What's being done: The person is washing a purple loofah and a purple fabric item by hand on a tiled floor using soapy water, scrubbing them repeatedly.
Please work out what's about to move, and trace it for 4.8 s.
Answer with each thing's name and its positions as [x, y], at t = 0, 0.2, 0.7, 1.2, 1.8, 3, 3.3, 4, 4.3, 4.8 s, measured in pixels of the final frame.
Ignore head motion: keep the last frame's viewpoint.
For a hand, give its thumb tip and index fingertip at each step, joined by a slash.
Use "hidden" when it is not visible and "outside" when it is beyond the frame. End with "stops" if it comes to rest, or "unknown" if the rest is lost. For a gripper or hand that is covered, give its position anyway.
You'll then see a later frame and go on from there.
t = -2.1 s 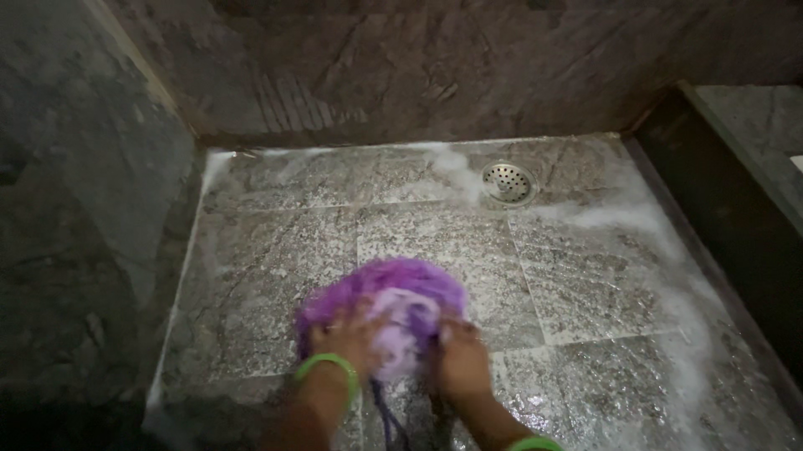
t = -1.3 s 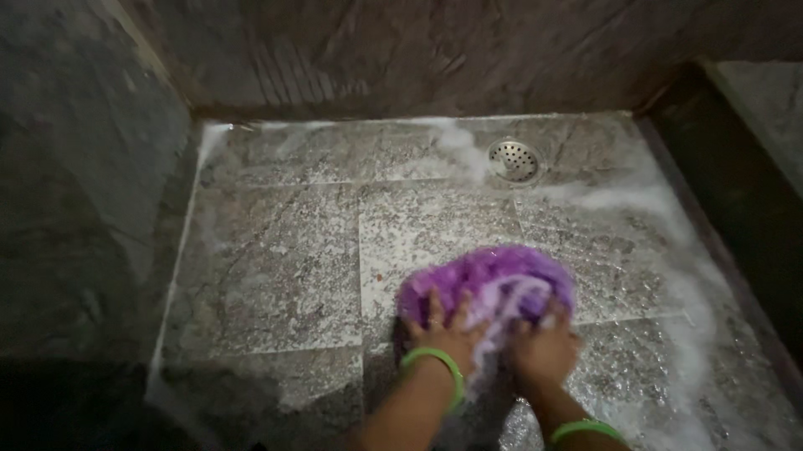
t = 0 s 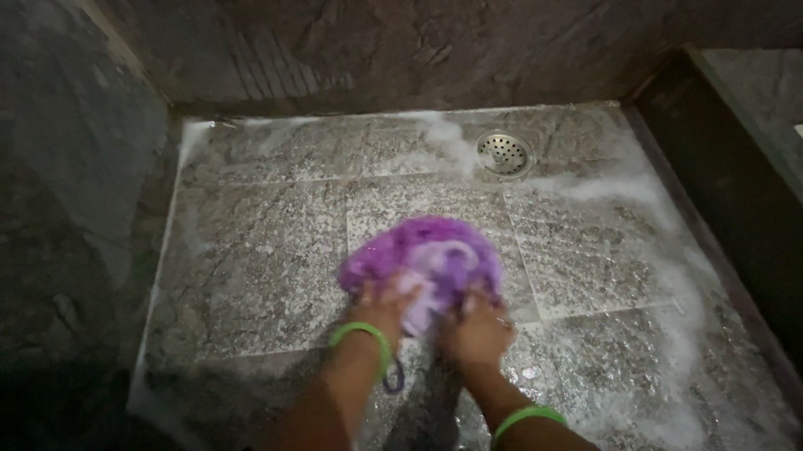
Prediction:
purple cloth: [424, 269] [335, 267] [468, 311] [384, 281] [427, 339] [432, 335] [489, 296] [383, 330] [462, 328] [441, 276]
left hand: [369, 339]/[419, 285] [319, 328]/[334, 270] [469, 399]/[484, 340] [367, 357]/[377, 289] [440, 402]/[428, 363] [431, 378]/[428, 356] [468, 310]/[465, 291] [387, 305]/[345, 277] [498, 360]/[485, 296] [446, 308]/[452, 264]
right hand: [448, 314]/[476, 292] [373, 333]/[385, 294] [498, 341]/[527, 313] [412, 324]/[437, 282] [475, 362]/[488, 331] [474, 381]/[483, 356] [511, 302]/[522, 302] [446, 321]/[453, 315] [497, 276]/[508, 276] [448, 291]/[472, 257]

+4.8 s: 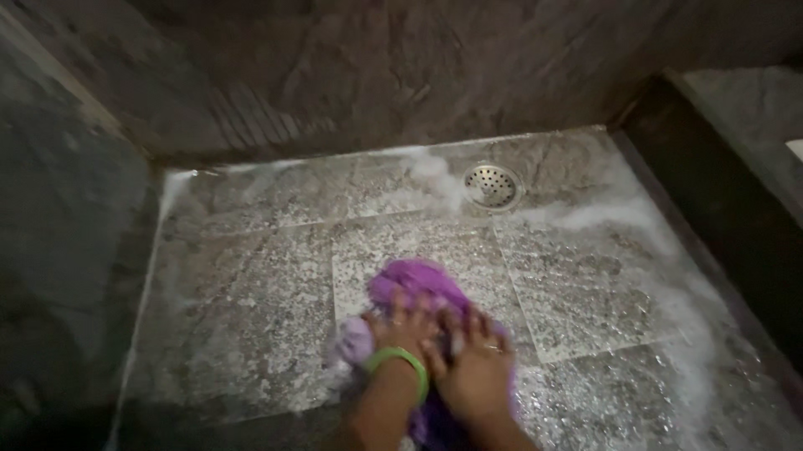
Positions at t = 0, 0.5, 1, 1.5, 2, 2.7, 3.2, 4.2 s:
purple cloth: [420, 328] [285, 351] [478, 320] [328, 295] [349, 345] [318, 306] [289, 398] [272, 300]
left hand: [427, 365]/[432, 312] [313, 345]/[268, 327] [488, 388]/[499, 330] [344, 329]/[318, 278] [383, 386]/[333, 348] [325, 360]/[317, 296] [327, 433]/[279, 376] [265, 348]/[263, 287]
right hand: [427, 346]/[452, 306] [342, 411]/[363, 353] [513, 321]/[549, 305] [356, 346]/[386, 297] [418, 319]/[426, 322] [333, 358]/[370, 290] [335, 437]/[352, 375] [315, 362]/[334, 315]

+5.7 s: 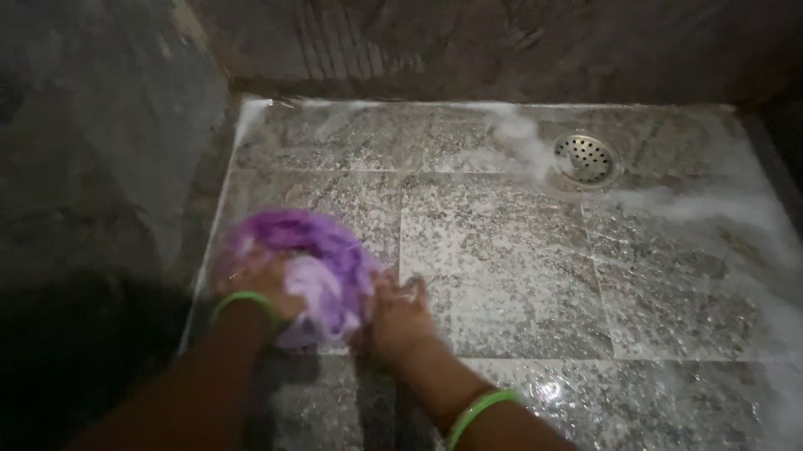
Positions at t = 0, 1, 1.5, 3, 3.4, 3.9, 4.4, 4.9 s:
purple cloth: [305, 273] [470, 254] [351, 155] [432, 372] [430, 328] [438, 279] [437, 313] [461, 379]
left hand: [302, 298]/[281, 251] [479, 335]/[480, 289] [366, 205]/[369, 161] outside/[445, 375] [443, 399]/[447, 331] [436, 335]/[450, 278] [438, 378]/[444, 334] [464, 377]/[456, 351]
right hand: [348, 333]/[362, 286] [492, 283]/[508, 255] [359, 182]/[375, 153] outside/[469, 379] [447, 404]/[459, 336] [448, 346]/[467, 302] [476, 379]/[476, 341] [521, 338]/[510, 348]

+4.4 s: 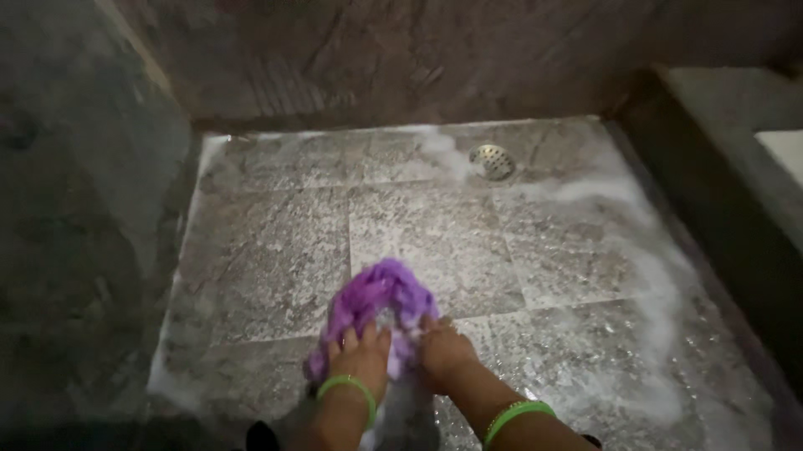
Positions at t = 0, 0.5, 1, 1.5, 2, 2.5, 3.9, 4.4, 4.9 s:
purple cloth: [379, 316] [396, 359] [383, 339] [385, 313] [380, 301] [393, 307] [386, 320] [385, 286] [384, 339]
left hand: [384, 369]/[386, 332] [396, 352]/[392, 338] [403, 395]/[381, 310] [403, 361]/[392, 311] [397, 349]/[383, 308] [398, 334]/[391, 321] [393, 398]/[391, 329] [406, 343]/[391, 293] [377, 385]/[389, 355]
right hand: [418, 368]/[417, 338] [438, 315]/[435, 329] [400, 376]/[410, 314] [395, 347]/[406, 293] [391, 351]/[397, 305] [398, 359]/[399, 316] [402, 382]/[395, 332] [397, 319]/[405, 287] [402, 407]/[396, 365]

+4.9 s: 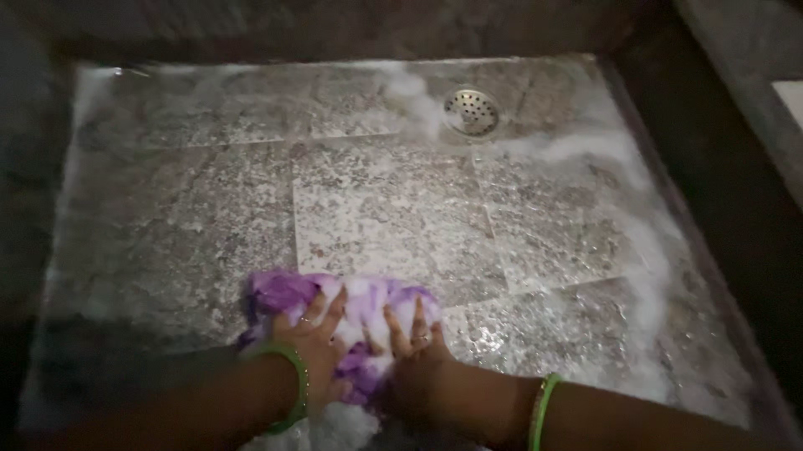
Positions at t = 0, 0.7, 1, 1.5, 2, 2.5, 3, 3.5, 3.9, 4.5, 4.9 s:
purple cloth: [341, 326] [327, 264] [323, 329] [314, 267] [316, 293] [318, 317] [313, 296] [365, 311] [362, 247] [330, 313] [334, 249]
left hand: [333, 392]/[348, 346] [333, 314]/[331, 273] [329, 372]/[327, 335] [320, 306]/[323, 264] [313, 321]/[325, 291] [319, 343]/[323, 295] [318, 309]/[323, 287] [382, 322]/[378, 287] [360, 286]/[373, 234] [346, 337]/[348, 295] [346, 290]/[349, 230]
right hand: [365, 408]/[358, 352] [341, 325]/[337, 281] [347, 376]/[342, 326] [328, 336]/[328, 279] [340, 365]/[343, 314] [359, 400]/[359, 360] [320, 363]/[344, 329] [387, 364]/[393, 306] [373, 317]/[372, 268] [353, 361]/[356, 314] [349, 306]/[361, 267]

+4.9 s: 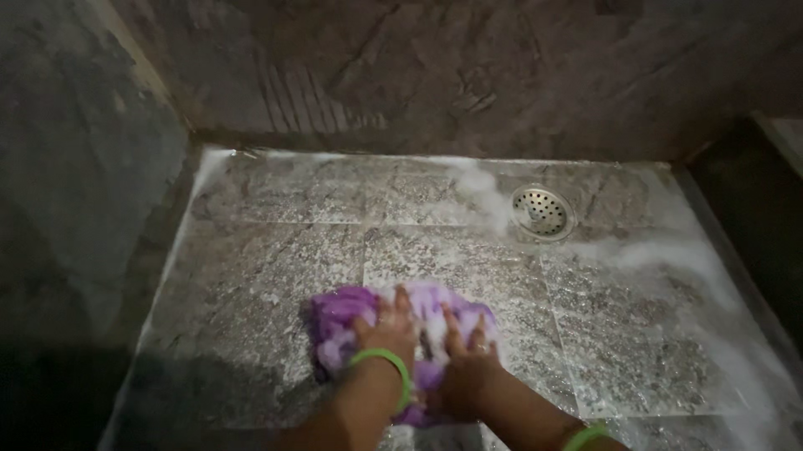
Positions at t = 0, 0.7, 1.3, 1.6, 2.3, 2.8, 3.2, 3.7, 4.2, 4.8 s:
purple cloth: [401, 338] [382, 426] [372, 334] [385, 407] [375, 330] [387, 420] [383, 342] [387, 413] [380, 347] [388, 422]
left hand: [409, 382]/[415, 318] [395, 439]/[392, 392] [381, 371]/[392, 313] [379, 447]/[403, 400] [376, 390]/[392, 311] [406, 444]/[405, 412] [383, 383]/[400, 316] [392, 441]/[401, 401] [377, 374]/[396, 325] [410, 444]/[410, 411]
right hand: [416, 407]/[426, 361] outside/[413, 430] [390, 394]/[400, 359] outside/[415, 445] [385, 393]/[418, 365] outside/[426, 447] [396, 411]/[423, 386] outside/[415, 443] [401, 422]/[427, 389] outside/[423, 446]

